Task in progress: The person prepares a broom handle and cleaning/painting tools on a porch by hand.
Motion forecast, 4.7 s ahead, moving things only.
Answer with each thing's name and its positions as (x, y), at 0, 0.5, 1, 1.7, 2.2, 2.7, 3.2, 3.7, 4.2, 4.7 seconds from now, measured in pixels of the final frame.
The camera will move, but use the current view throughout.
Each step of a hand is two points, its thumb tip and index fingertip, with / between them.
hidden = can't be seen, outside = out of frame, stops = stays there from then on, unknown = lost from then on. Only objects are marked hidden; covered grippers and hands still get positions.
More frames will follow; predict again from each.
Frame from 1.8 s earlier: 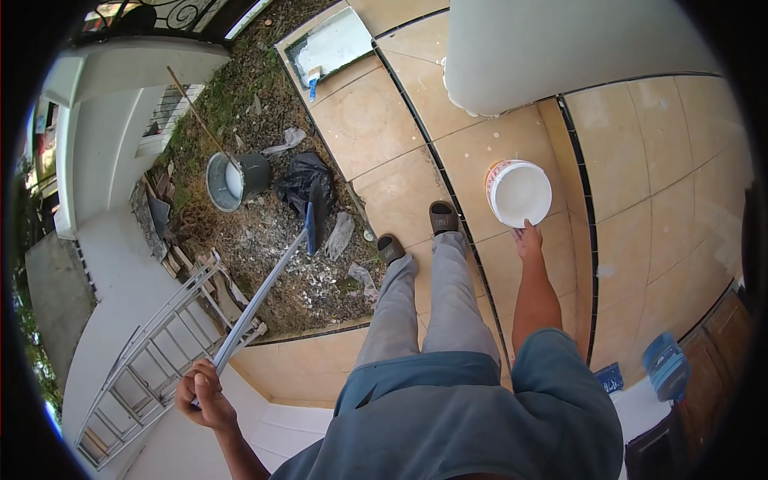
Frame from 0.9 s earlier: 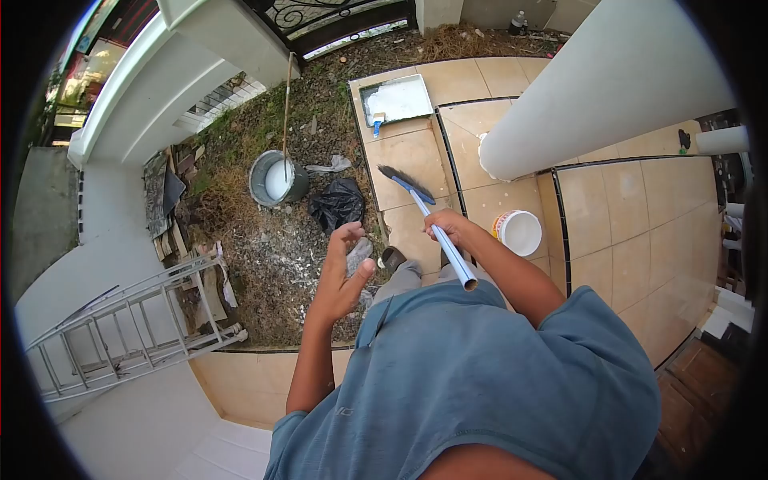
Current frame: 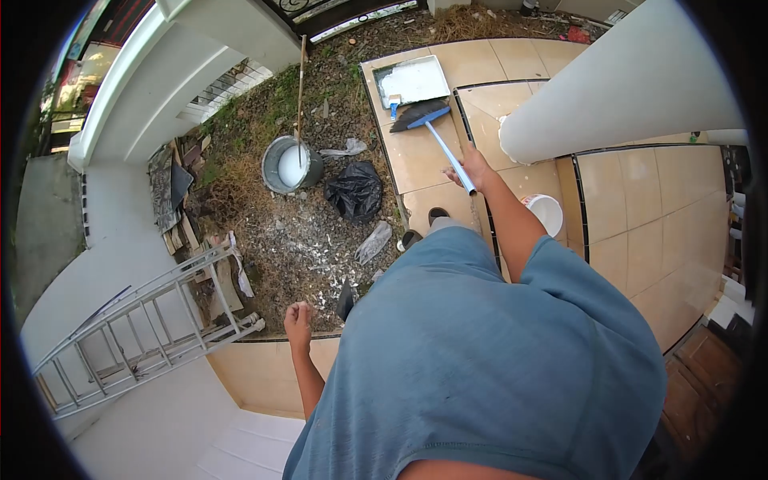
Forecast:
blue broom: (444, 146) (461, 152) (448, 155) (387, 208) (391, 209) (401, 298) (408, 280) (382, 256) (371, 247) (220, 291)
left hand: (303, 304)/(306, 307) (354, 339)/(352, 344) (302, 252)/(301, 256) (237, 288)/(236, 293) (260, 283)/(258, 287) (271, 263)/(268, 268) (295, 264)/(295, 263) (342, 341)/(349, 327) (366, 298)/(357, 289) (133, 308)/(149, 311)
right hand: (468, 141)/(448, 164) (476, 155)/(468, 172) (465, 183)/(461, 172) (406, 231)/(401, 238) (389, 254)/(402, 239) (388, 364)/(407, 352) (409, 334)/(439, 330) (391, 281)/(389, 274) (398, 260)/(407, 250) (430, 275)/(423, 270)

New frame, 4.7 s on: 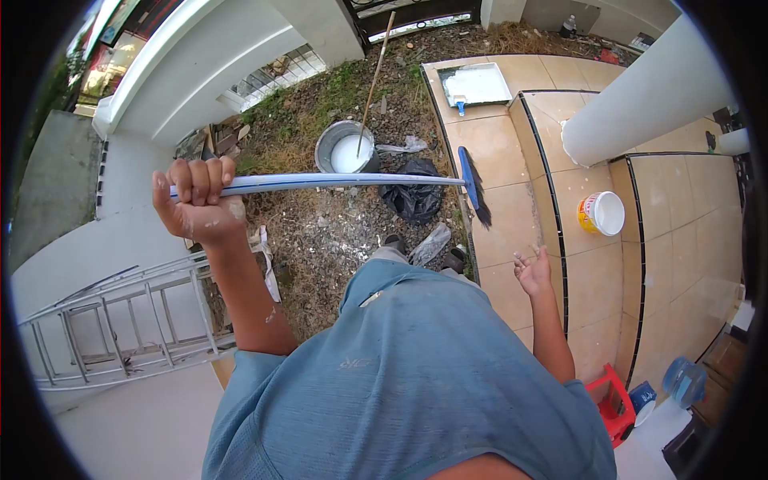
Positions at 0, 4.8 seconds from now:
blue broom: (354, 179) (259, 179)
left hand: (154, 176)/(183, 200) (179, 182)/(183, 188)
right hand: (543, 246)/(529, 246) (343, 161)/(343, 153)

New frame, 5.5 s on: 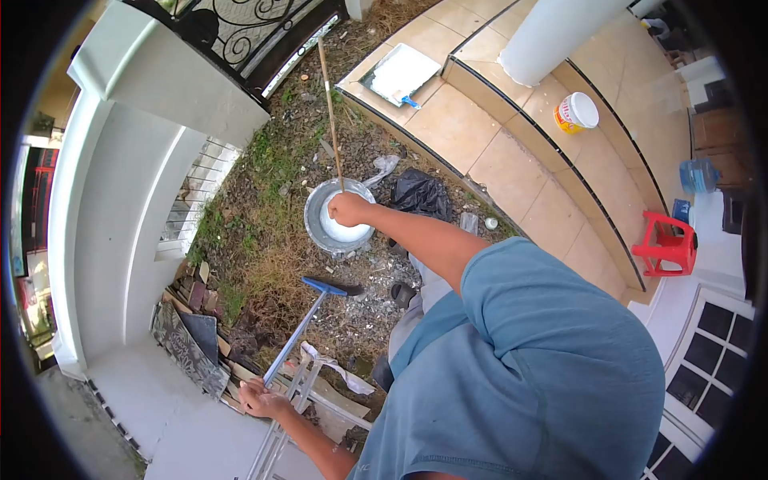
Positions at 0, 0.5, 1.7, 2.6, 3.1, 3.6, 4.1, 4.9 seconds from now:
blue broom: (296, 334) (464, 437) (614, 230) (592, 208) (563, 140) (519, 93) (494, 106) (523, 105)
right hand: (337, 215)/(335, 218) (417, 329)/(400, 299) (596, 234)/(596, 233) (553, 211)/(555, 215) (541, 152)/(538, 150) (479, 130)/(472, 128) (469, 129)/(470, 129) (486, 143)/(485, 144)

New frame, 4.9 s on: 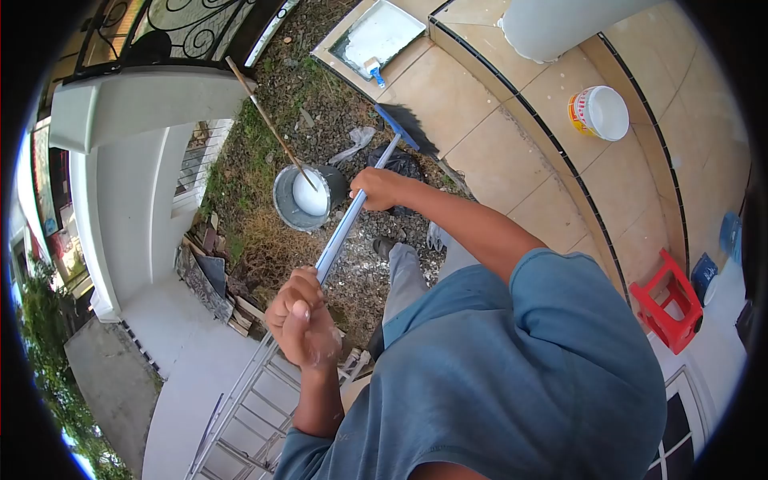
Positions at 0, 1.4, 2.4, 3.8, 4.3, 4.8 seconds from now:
blue broom: (366, 190) (529, 282) (496, 430) outside outside outside
left hand: (298, 306)/(304, 322) (420, 352)/(394, 361) (412, 457)/(411, 444) (456, 347)/(460, 341) (449, 394)/(453, 388) (387, 466)/(394, 462)
right hand: (363, 200)/(363, 200) (486, 258)/(490, 259) (495, 437)/(483, 426) outside outside outside

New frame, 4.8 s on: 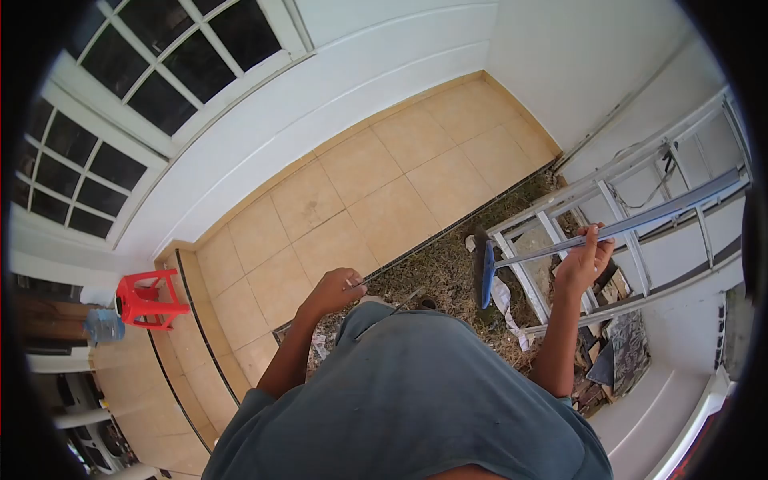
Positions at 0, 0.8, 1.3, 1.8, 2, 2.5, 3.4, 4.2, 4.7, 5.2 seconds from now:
blue broom: (574, 242) (135, 260) (104, 258) (104, 265) (105, 258) (131, 250) (138, 239) (117, 203) hidden hidden
left hand: (365, 291)/(358, 282) (189, 225)/(194, 228) (116, 253)/(117, 254) (109, 262)/(107, 264) (109, 256)/(108, 258) (134, 250)/(135, 254) (136, 234)/(138, 242) (182, 217)/(189, 218) (295, 150)/(306, 156) (450, 81)/(450, 90)
right hand: (594, 229)/(595, 225) (167, 227)/(172, 211) (349, 260)/(351, 257) (230, 131)/(232, 129) (226, 190)/(229, 187) (214, 293)/(220, 295) (207, 323)/(211, 327) (269, 335)/(282, 335) (328, 333)/(333, 337) (462, 154)/(471, 157)

